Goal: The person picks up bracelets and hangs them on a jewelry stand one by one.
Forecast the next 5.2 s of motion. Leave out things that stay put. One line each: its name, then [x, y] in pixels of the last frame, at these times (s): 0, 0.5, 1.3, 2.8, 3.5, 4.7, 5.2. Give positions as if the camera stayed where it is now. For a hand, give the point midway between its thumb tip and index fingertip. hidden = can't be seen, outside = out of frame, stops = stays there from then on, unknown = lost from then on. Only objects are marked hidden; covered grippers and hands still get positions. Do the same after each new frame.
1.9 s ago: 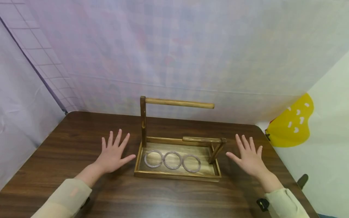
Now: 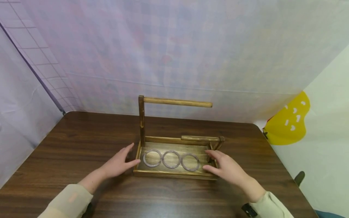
translucent pale purple bangle: [190, 162] [190, 162] [189, 161] [192, 161] [192, 159] [202, 158] [205, 153]
left hand: [142, 150] [144, 155] [144, 159] stops
right hand: [208, 158] [199, 156] [190, 158] [193, 157] [196, 155] [204, 153] [207, 149]

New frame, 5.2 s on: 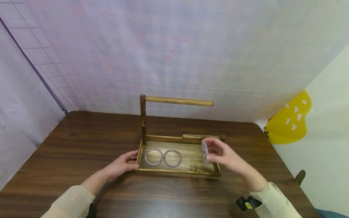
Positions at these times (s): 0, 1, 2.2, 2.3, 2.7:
translucent pale purple bangle: [206, 152] [211, 139] [218, 121] [219, 119] [219, 113]
right hand: [208, 148] [214, 134] [222, 116] [223, 115] [223, 109]

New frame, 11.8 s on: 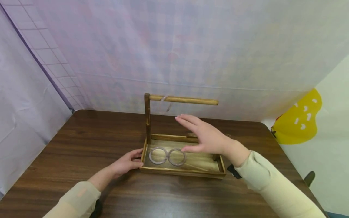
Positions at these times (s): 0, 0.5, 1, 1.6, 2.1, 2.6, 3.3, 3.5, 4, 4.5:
right hand: [183, 133] [175, 148] [171, 154] [174, 152] [175, 153] [174, 156] [175, 155] [176, 153] [176, 153] [173, 155]

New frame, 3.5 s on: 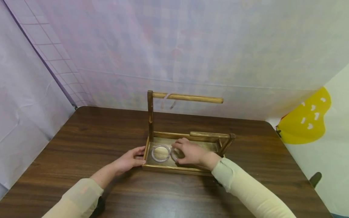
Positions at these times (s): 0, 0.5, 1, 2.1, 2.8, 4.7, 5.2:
translucent pale purple bangle: [178, 154] [177, 154] [177, 155] [178, 152] [182, 144] [210, 123] [217, 120]
right hand: [178, 152] [179, 151] [176, 154] [178, 151] [184, 142] [213, 118] [221, 115]

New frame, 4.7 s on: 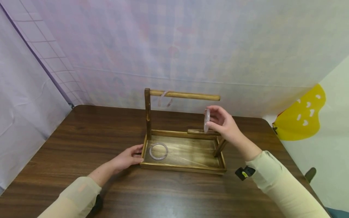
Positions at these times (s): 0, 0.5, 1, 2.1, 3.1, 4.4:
translucent pale purple bangle: [207, 121] [214, 118] [220, 113] [222, 97] [216, 93] hidden
right hand: [210, 116] [218, 113] [224, 109] [224, 95] [219, 92] unknown

